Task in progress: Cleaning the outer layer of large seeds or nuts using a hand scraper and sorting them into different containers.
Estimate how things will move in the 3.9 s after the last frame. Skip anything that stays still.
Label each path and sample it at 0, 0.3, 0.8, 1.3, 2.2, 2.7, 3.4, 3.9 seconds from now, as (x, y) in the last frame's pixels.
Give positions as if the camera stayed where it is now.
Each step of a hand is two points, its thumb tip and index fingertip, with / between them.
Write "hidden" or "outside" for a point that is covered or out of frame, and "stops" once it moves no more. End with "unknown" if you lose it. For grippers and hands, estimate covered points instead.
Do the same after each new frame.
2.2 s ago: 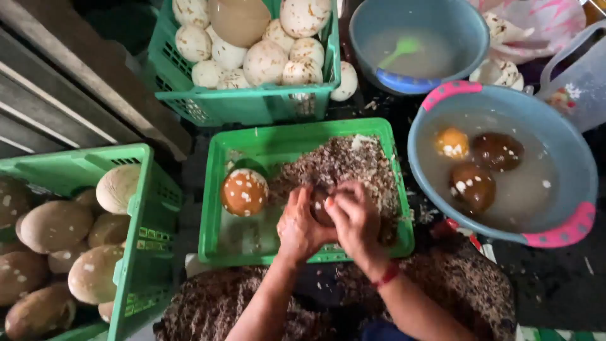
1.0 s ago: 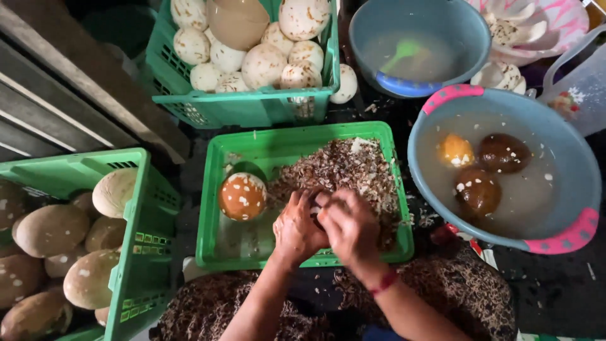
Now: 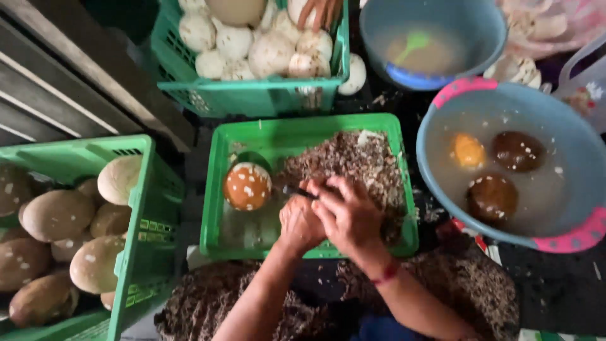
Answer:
partly peeled coconut kernel: (319, 203) (334, 210) (329, 212) (317, 208) (320, 212) (334, 212) stops
black hand scraper: (301, 192) (340, 179) (335, 179) (308, 197) (313, 206) (336, 174) (336, 180) (341, 181)
left hand: (341, 220)/(319, 189) (346, 244)/(329, 196) (350, 244)/(325, 195) (341, 227)/(321, 199) (342, 234)/(322, 194) (350, 246)/(326, 194) (356, 250)/(330, 195) (355, 244)/(324, 198)
right hand: (313, 203)/(313, 191) (355, 195)/(342, 189) (334, 194)/(332, 198) (318, 207)/(319, 205) (324, 214)/(323, 212) (334, 184)/(327, 192) (337, 190)/(333, 191) (340, 190)/(341, 197)

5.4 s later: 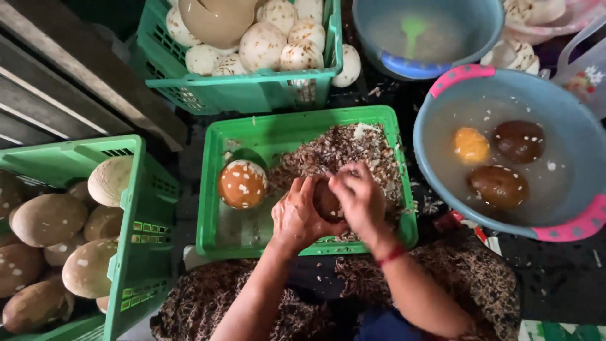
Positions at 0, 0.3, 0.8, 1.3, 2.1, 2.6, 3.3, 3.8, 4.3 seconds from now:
black hand scraper: (330, 174) (339, 171) (307, 196) (334, 161) (307, 204) (337, 167) (335, 179) (303, 203) hidden
left hand: (346, 229)/(323, 181) (352, 240)/(325, 177) (343, 220)/(325, 184) (347, 232)/(329, 184) (342, 226)/(321, 185) (348, 236)/(332, 182) (349, 236)/(331, 185) (341, 220)/(328, 180) (334, 203)/(320, 175)
right hand: (329, 180)/(332, 183) (337, 181)/(338, 182) (319, 207)/(317, 191) (337, 168)/(330, 173) (319, 214)/(317, 201) (335, 173)/(336, 180) (335, 188)/(331, 187) (312, 212)/(312, 199) (327, 216)/(323, 211)

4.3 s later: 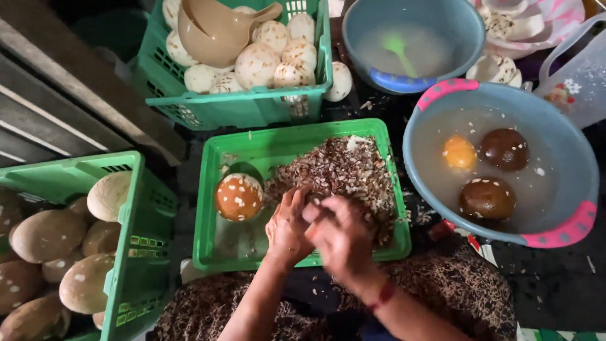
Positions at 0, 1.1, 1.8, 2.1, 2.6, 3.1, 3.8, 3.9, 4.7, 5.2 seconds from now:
partly peeled coconut kernel: (313, 210) (327, 214) (312, 212) (321, 214) (318, 217) (316, 213) (330, 216) (329, 216) (323, 215) (318, 209)
black hand scraper: hidden (328, 179) (302, 214) (322, 189) (307, 192) (314, 202) (333, 177) (337, 175) (319, 174) (291, 215)
left hand: (324, 214)/(311, 188) (342, 247)/(319, 195) (336, 232)/(313, 194) (343, 245)/(315, 195) (338, 244)/(313, 202) (333, 233)/(311, 193) (342, 249)/(323, 194) (346, 249)/(325, 187) (341, 248)/(317, 192) (329, 227)/(311, 189)
right hand: (317, 227)/(313, 223) (323, 186)/(326, 191) (312, 222)/(310, 214) (319, 198)/(321, 199) (311, 203)/(316, 205) (322, 213)/(321, 217) (325, 173)/(323, 179) (333, 184)/(330, 188) (323, 187)/(327, 191) (302, 226)/(296, 210)

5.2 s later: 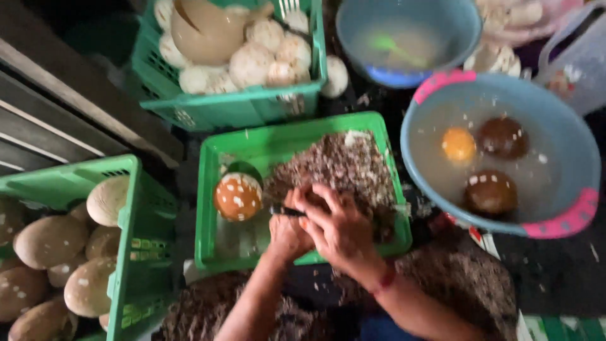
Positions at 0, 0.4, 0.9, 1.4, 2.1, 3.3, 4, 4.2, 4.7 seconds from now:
partly peeled coconut kernel: (316, 205) (325, 207) (323, 213) (321, 210) (321, 212) (327, 210) (314, 210) (327, 210) (330, 215)
black hand scraper: (289, 211) (341, 187) (380, 183) (417, 153) (442, 132) (331, 170) (302, 207) (325, 176) (339, 173)
left hand: (328, 222)/(309, 185) (345, 241)/(312, 185) (348, 247)/(313, 190) (342, 242)/(309, 186) (335, 246)/(315, 190) (343, 244)/(315, 192) (342, 226)/(315, 184) (345, 244)/(320, 188) (343, 241)/(327, 189)
right hand: (301, 222)/(294, 206) (339, 195)/(339, 197) (368, 198)/(372, 189) (427, 163)/(426, 164) (439, 145)/(449, 138) (338, 183)/(332, 180) (312, 217)/(317, 214) (330, 181)/(328, 183) (340, 184)/(331, 191)

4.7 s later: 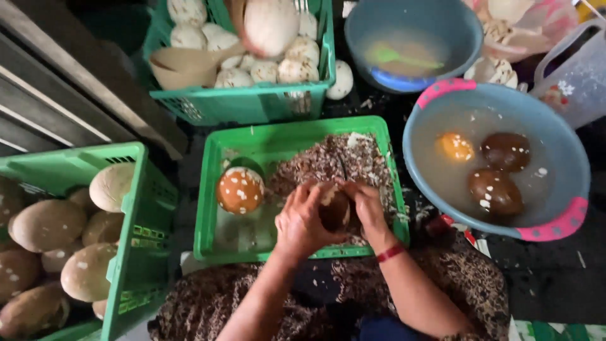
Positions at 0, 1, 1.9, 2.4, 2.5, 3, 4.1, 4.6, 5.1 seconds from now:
black hand scraper: (342, 170) (326, 181) (315, 177) (341, 182) (344, 164) (338, 179) (344, 176) (341, 181) (348, 169)
left hand: (343, 237)/(331, 185) (339, 238)/(320, 189) (343, 237)/(320, 190) (343, 232)/(317, 179) (336, 238)/(316, 180) (344, 236)/(328, 182) (331, 238)/(316, 178) (330, 235)/(313, 187) (345, 236)/(322, 183)
right hand: (342, 182)/(333, 189) (330, 193)/(331, 193) (322, 188)/(322, 184) (335, 189)/(335, 185) (347, 173)/(337, 169) (335, 191)/(333, 188) (346, 176)/(336, 171) (344, 191)/(345, 192) (360, 193)/(342, 182)

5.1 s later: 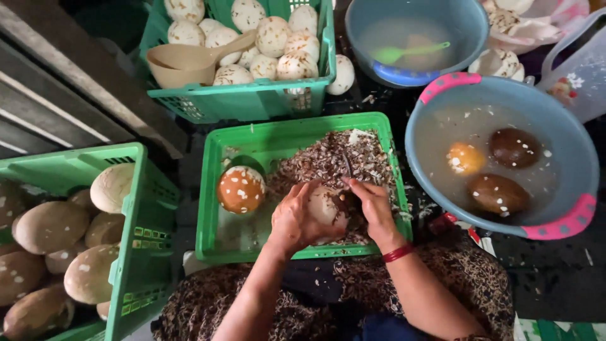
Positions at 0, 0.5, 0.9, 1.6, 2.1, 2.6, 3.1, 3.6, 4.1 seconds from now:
black hand scraper: (348, 169) (304, 194) (317, 166) (327, 165) (345, 168) (331, 192) (342, 166) (338, 183) (300, 205)
left hand: (345, 236)/(322, 182) (337, 217)/(313, 178) (345, 229)/(318, 179) (340, 231)/(315, 187) (350, 241)/(316, 183) (343, 238)/(327, 189) (339, 235)/(323, 186) (340, 239)/(328, 184) (329, 212)/(319, 180)
right hand: (360, 194)/(342, 182) (310, 206)/(316, 203) (325, 180)/(329, 181) (331, 182)/(333, 184) (344, 179)/(338, 177) (332, 204)/(331, 203) (343, 176)/(341, 177) (332, 193)/(333, 191) (315, 213)/(315, 199)

